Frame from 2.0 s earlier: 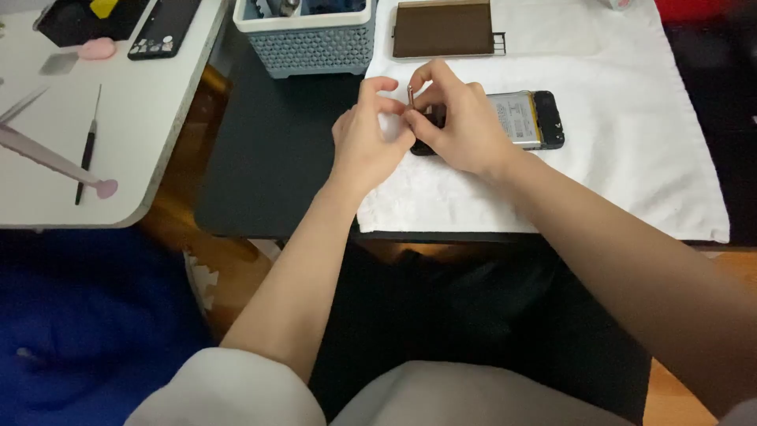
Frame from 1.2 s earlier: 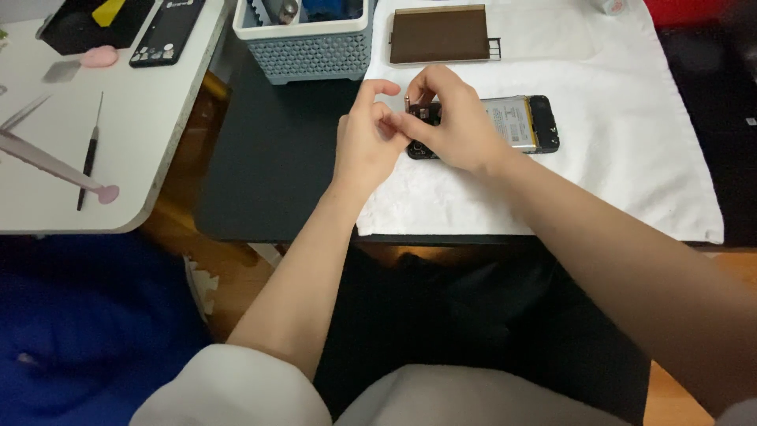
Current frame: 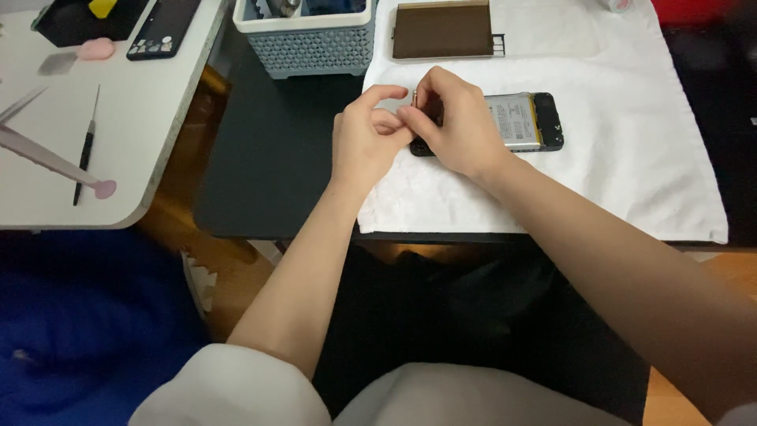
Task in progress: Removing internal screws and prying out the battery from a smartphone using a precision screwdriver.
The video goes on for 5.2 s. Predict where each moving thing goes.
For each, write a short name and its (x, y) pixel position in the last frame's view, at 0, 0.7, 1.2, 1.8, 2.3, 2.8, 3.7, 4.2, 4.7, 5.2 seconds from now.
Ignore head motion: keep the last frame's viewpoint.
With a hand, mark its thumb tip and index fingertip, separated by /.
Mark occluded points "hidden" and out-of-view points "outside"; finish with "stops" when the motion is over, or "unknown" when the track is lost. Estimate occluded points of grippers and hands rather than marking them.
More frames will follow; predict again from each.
small metal precision screwdriver: (414, 103) (408, 106) (413, 110) (411, 102) (413, 101) (416, 101) (441, 81) (451, 77) (456, 73) (456, 70)
left hand: (416, 124)/(408, 102) (412, 128)/(411, 114) (409, 129)/(406, 113) (419, 121)/(408, 120) (397, 132)/(409, 119) (410, 124)/(407, 119) (403, 122)/(411, 120) (395, 132)/(416, 114) (410, 39)/(422, 23) (403, 40)/(409, 43)
right hand: (404, 108)/(424, 111) (412, 119)/(419, 124) (414, 123)/(409, 128) (409, 108)/(420, 109) (421, 104)/(414, 111) (411, 108)/(416, 115) (435, 81)/(436, 97) (445, 75)/(443, 89) stops

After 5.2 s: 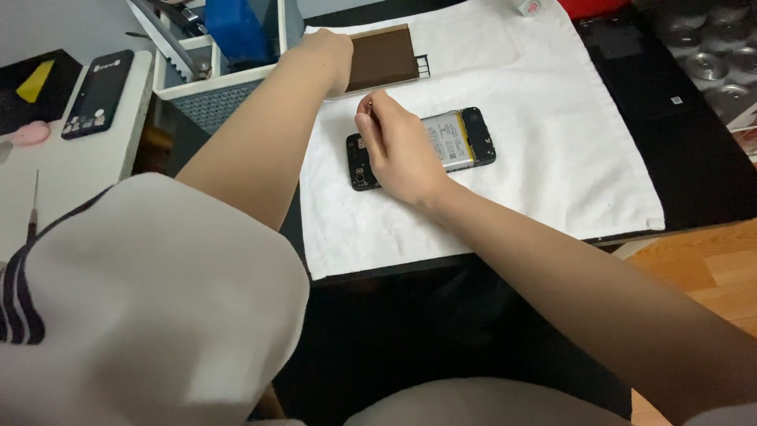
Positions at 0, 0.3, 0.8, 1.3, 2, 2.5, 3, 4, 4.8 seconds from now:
small metal precision screwdriver: (370, 109) (369, 115) (372, 123) (365, 134) (357, 139) (350, 142) (349, 137) (345, 146) (340, 143)
left hand: (329, 77)/(337, 77) (332, 80)/(353, 76) (310, 156)/(329, 135) (330, 169)/(341, 147) (332, 171)/(342, 146) (333, 170)/(343, 145) (331, 171)/(343, 150) (351, 161)/(337, 130) (348, 166)/(339, 127)
right hand: (362, 114)/(365, 126) (358, 119)/(362, 125) (353, 125)/(382, 143) (345, 135)/(377, 150) (343, 139)/(371, 151) (338, 144)/(366, 153) (348, 141)/(356, 155) (334, 147)/(354, 141) (332, 152)/(331, 139)

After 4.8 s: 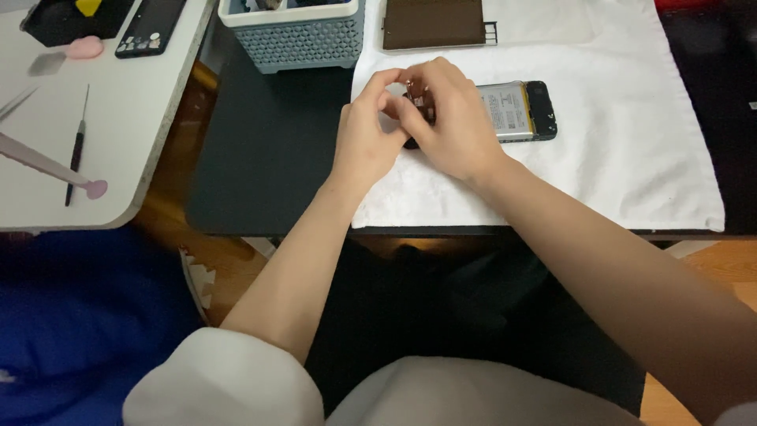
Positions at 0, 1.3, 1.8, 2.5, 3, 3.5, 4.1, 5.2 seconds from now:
small metal precision screwdriver: (408, 90) (411, 94) (414, 91) (423, 90) (430, 93) (448, 79) (449, 77) (455, 73)
left hand: (406, 120)/(406, 77) (409, 115)/(409, 102) (412, 120)/(411, 103) (403, 122)/(409, 98) (412, 123)/(413, 122) (407, 117)/(413, 129) (411, 128)/(414, 109) (404, 53)/(411, 58)
right hand: (399, 99)/(400, 85) (404, 98)/(418, 93) (419, 93)/(415, 104) (420, 92)/(425, 101) (434, 93)/(419, 106) (452, 74)/(441, 85) (454, 69)/(440, 84) (461, 64)/(446, 78)

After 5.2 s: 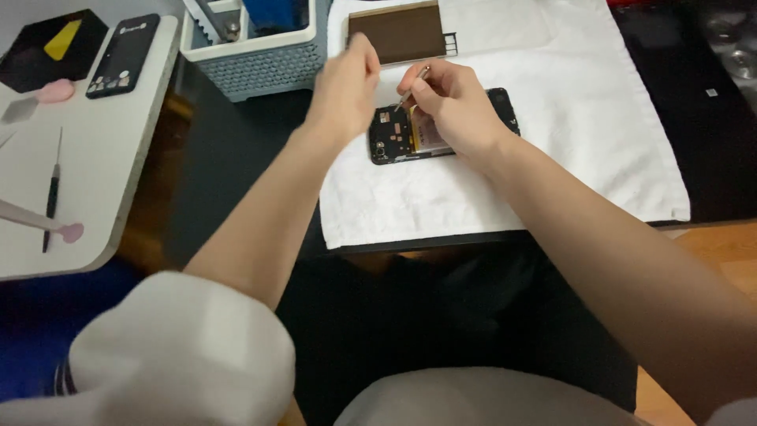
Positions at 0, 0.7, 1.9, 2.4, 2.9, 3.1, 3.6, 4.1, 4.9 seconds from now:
small metal precision screwdriver: (412, 89) (413, 85) (383, 112) (401, 102) (397, 108) (394, 112) (380, 121) (372, 124) (361, 131)
left hand: (364, 72)/(371, 76) (351, 59)/(353, 37) (349, 135)/(366, 113) (351, 135)/(367, 112) (352, 135)/(367, 111) (351, 135)/(367, 113) (345, 138)/(367, 114) (350, 134)/(369, 117) (352, 139)/(367, 120)
right hand: (416, 79)/(403, 94) (416, 77)/(406, 91) (376, 105)/(389, 120) (385, 98)/(415, 117) (383, 104)/(399, 118) (379, 107)/(404, 125) (366, 118)/(392, 134) (358, 120)/(387, 136) (356, 134)/(379, 145)

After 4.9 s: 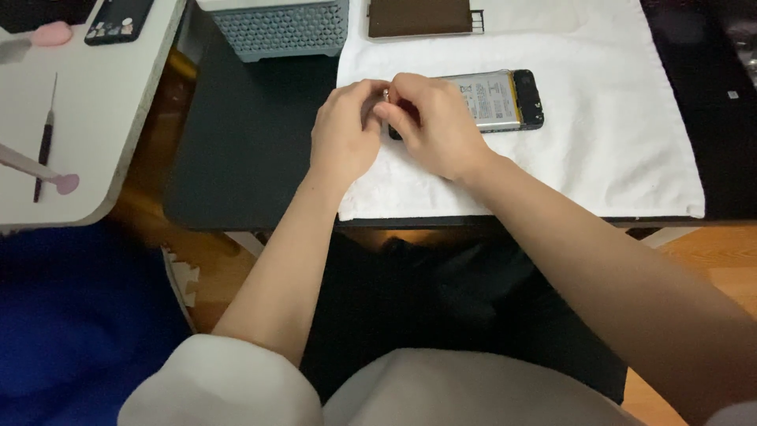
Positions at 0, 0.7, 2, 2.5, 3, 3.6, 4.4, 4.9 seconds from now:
small metal precision screwdriver: (386, 101) (384, 99) (398, 100) (399, 99) (395, 98) (411, 79) (426, 69) (427, 69)
left hand: (372, 111)/(389, 92) (388, 113)/(397, 84) (396, 119)/(392, 74) (396, 122)/(391, 81) (381, 130)/(383, 124) (387, 113)/(381, 124) (381, 128)/(382, 122) (366, 125)/(379, 126)
right hand: (381, 104)/(403, 117) (389, 108)/(387, 116) (396, 109)/(394, 114) (386, 102)/(410, 108) (395, 93)/(386, 113) (412, 73)/(399, 93) (425, 60)/(412, 84) (428, 57)/(414, 82)

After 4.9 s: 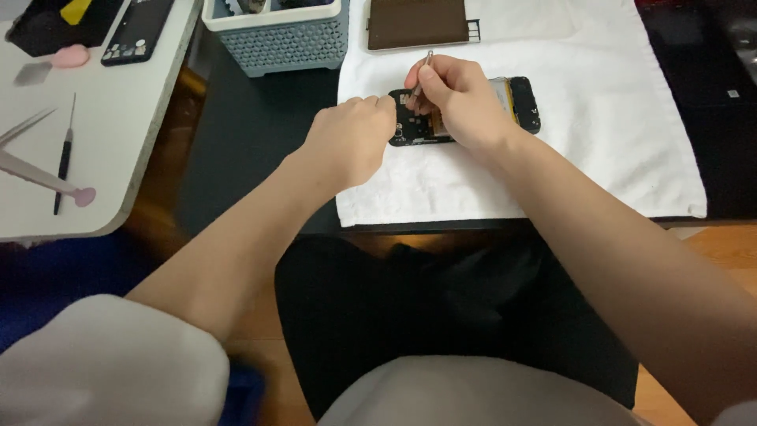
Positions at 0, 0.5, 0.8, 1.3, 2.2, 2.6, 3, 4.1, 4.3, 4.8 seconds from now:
small metal precision screwdriver: (421, 78) (423, 78) (422, 78) (424, 77) (416, 80) (415, 84) (411, 87) (393, 109) stops
left hand: (366, 133)/(378, 134) (367, 135)/(379, 133) (379, 143)/(382, 133) (368, 136)/(378, 136) (369, 129)/(377, 133) (375, 135)/(377, 134) (382, 125)/(378, 138) (363, 128)/(388, 125) stops
right hand: (422, 67)/(409, 92) (424, 66)/(410, 93) (424, 67)/(411, 92) (424, 65)/(411, 90) (406, 73)/(409, 100) (405, 77)/(416, 100) (402, 78)/(412, 102) (382, 109)/(410, 123) (384, 109)/(410, 123) (390, 107)/(385, 122)

